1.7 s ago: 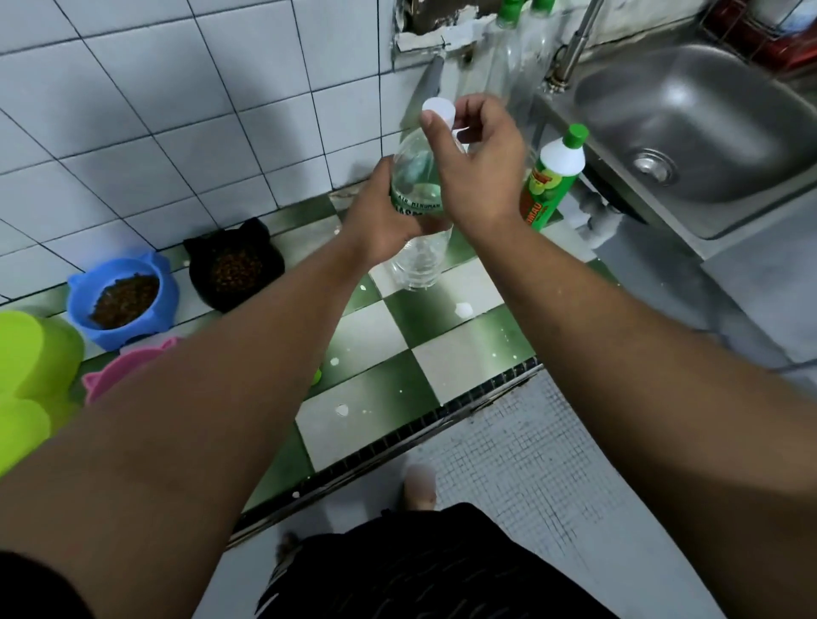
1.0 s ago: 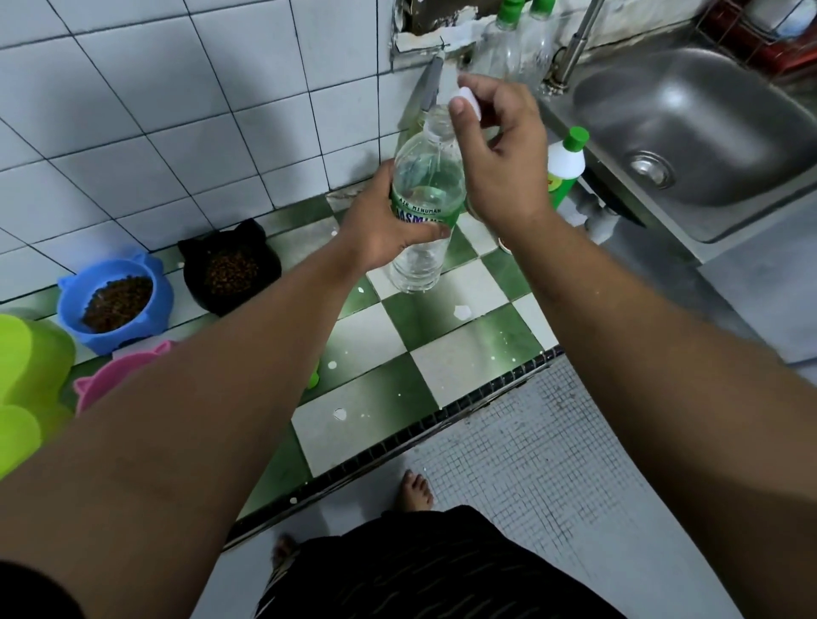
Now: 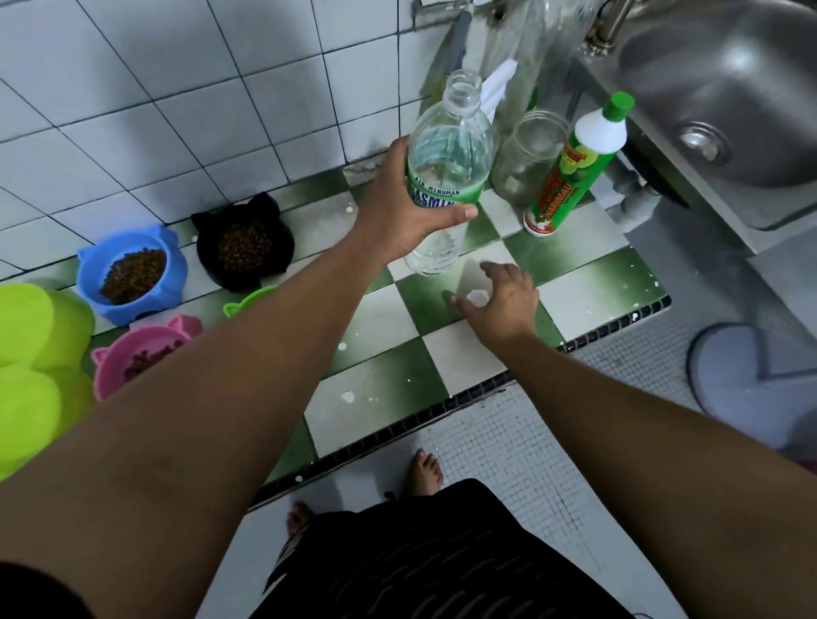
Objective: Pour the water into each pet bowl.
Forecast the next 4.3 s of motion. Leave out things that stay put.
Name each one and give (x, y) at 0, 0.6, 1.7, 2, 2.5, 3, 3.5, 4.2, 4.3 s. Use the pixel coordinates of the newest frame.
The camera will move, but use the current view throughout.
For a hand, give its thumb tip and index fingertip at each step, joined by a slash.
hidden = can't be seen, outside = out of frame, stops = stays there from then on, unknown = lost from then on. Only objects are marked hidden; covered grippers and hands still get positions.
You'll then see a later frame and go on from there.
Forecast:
clear water bottle with green label: (447, 179) (266, 171) (90, 273) (84, 270) (82, 276) (76, 277) (75, 273) (68, 289) (77, 295)
left hand: (480, 216)/(431, 149) (296, 189)/(244, 172) (28, 273)/(53, 288) (9, 264)/(56, 283) (25, 272)/(60, 288) (28, 276)/(57, 290) (20, 274)/(64, 286) outside/(10, 308) outside/(24, 316)
right hand: (451, 295)/(481, 269) (302, 269)/(338, 199) (194, 299)/(152, 228) (187, 290)/(141, 219) (200, 280)/(131, 219) (200, 273)/(124, 215) (199, 269)/(121, 211) (186, 315)/(139, 249) (196, 322)/(146, 255)

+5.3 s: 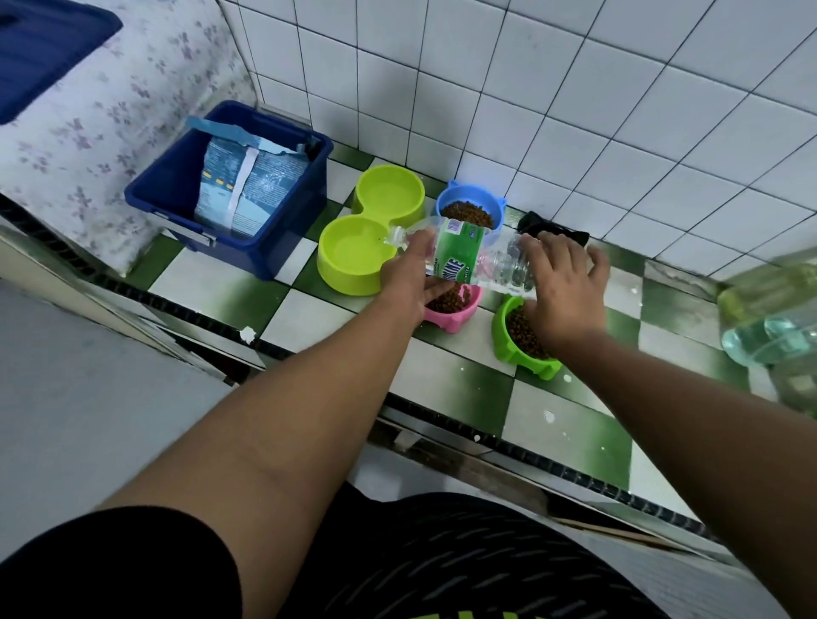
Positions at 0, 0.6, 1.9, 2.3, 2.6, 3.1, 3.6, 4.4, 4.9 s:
clear water bottle with green label: (460, 251) (455, 255) (755, 271) outside outside outside outside outside (814, 362)
white bottle cap: hidden hidden hidden (725, 446) (724, 445) (806, 460) outside outside outside
left hand: (441, 233)/(436, 251) (435, 235)/(432, 252) (795, 308)/(740, 239) outside outside outside outside outside outside
right hand: (544, 305)/(532, 242) (538, 307)/(526, 246) (664, 335)/(742, 321) (749, 417)/(795, 409) (701, 452)/(717, 431) (780, 445)/(792, 430) outside outside outside

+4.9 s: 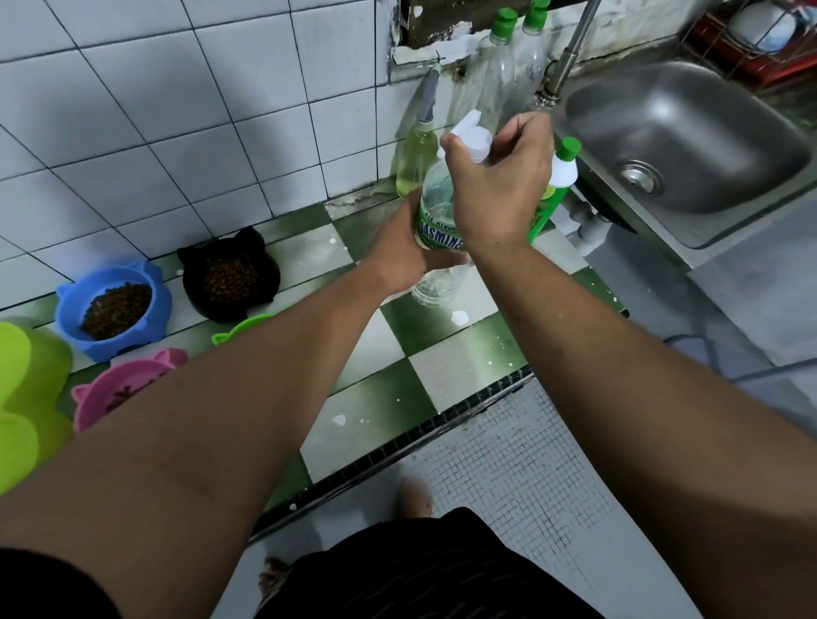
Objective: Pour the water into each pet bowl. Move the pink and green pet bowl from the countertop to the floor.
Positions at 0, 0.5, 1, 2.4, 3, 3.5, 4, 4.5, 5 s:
clear water bottle with green label: (442, 223) (445, 239) (445, 239) (445, 239) (445, 239) (445, 239) hidden hidden hidden
pink cat-ear pet bowl: (123, 389) (123, 389) (123, 389) (158, 420) (144, 478) outside outside hidden hidden
green cat-ear pet bowl: (243, 329) (243, 329) (243, 329) (247, 394) (244, 414) (144, 542) outside hidden hidden
left hand: (475, 262)/(440, 201) (375, 260)/(350, 230) (236, 321)/(217, 304) (114, 445)/(112, 419) (102, 515)/(80, 483) outside outside unknown
right hand: (453, 136)/(502, 144) (392, 227)/(416, 204) (266, 327)/(267, 297) (290, 407)/(296, 356) (288, 417)/(289, 374) (205, 512)/(181, 468) outside unknown

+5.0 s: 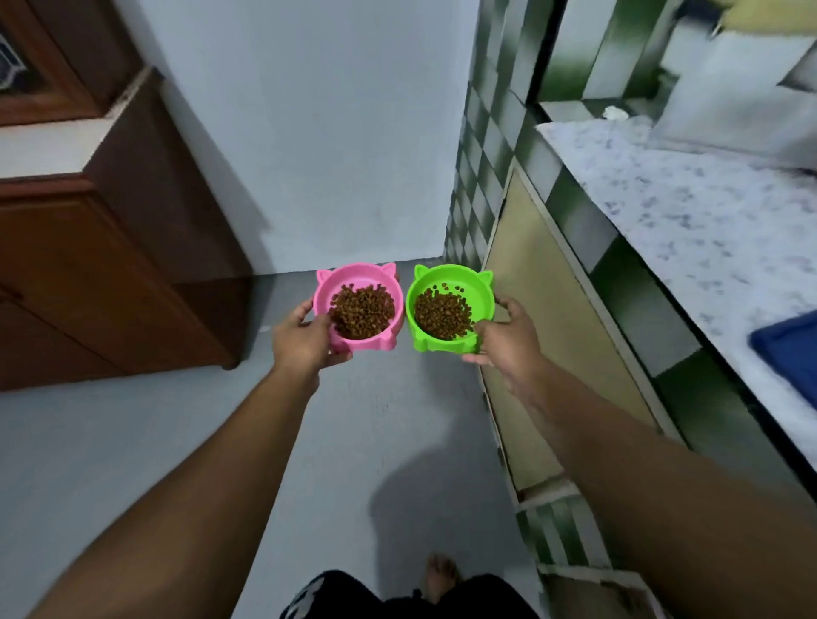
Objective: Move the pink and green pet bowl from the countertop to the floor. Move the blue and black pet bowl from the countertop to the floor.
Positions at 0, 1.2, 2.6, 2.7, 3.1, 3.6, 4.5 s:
pink cat-ear pet bowl: (359, 306) (339, 273) (357, 287) stops
green cat-ear pet bowl: (449, 308) (378, 260) (388, 281) stops
left hand: (331, 315)/(318, 299) (327, 272)/(324, 275) (347, 267)/(340, 265) (347, 258)/(341, 256) (327, 241)/(319, 237) (361, 309)/(353, 296) outside
right hand: (475, 327)/(487, 294) (387, 265)/(391, 254) (386, 266)/(394, 261) (381, 257)/(389, 251) (369, 235)/(379, 224) (412, 299)/(428, 283) outside

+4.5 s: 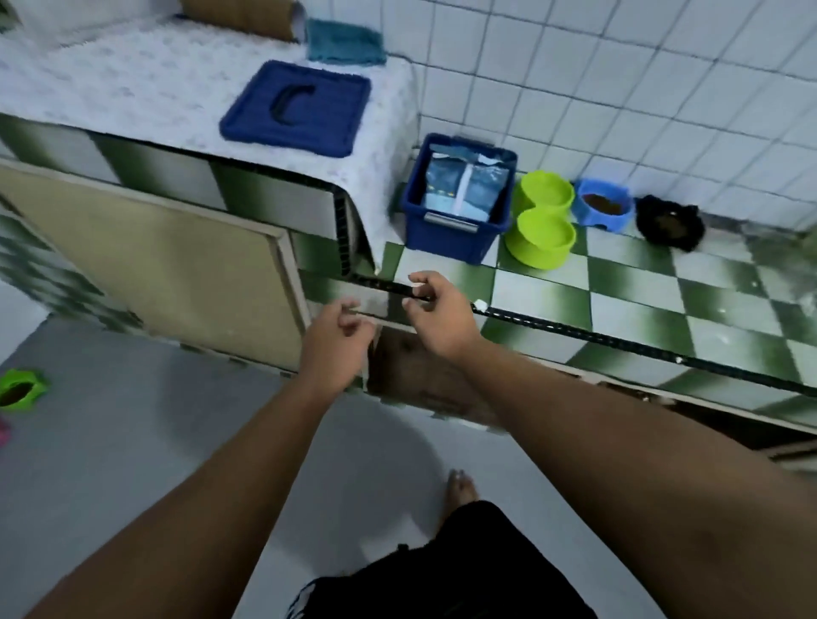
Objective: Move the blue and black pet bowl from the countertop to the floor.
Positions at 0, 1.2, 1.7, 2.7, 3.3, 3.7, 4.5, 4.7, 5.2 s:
blue cat-ear pet bowl: (603, 206) (649, 182) (652, 183) (621, 213) (335, 397) (100, 454) outside outside (20, 454)
black cat-ear pet bowl: (669, 223) (710, 199) (704, 201) (716, 214) (446, 346) (188, 365) outside outside (52, 406)
left hand: (370, 319)/(362, 305) (635, 212)/(593, 202) (620, 203)/(597, 199) (573, 227)/(571, 201) (295, 425)/(267, 389) (88, 495)/(48, 495) outside outside (8, 477)/(6, 481)
right hand: (409, 302)/(410, 283) (701, 224)/(710, 230) (696, 232)/(702, 231) (712, 243)/(719, 218) (465, 330)/(459, 296) (244, 352)/(236, 318) outside (17, 374)/(4, 360) (77, 394)/(66, 386)

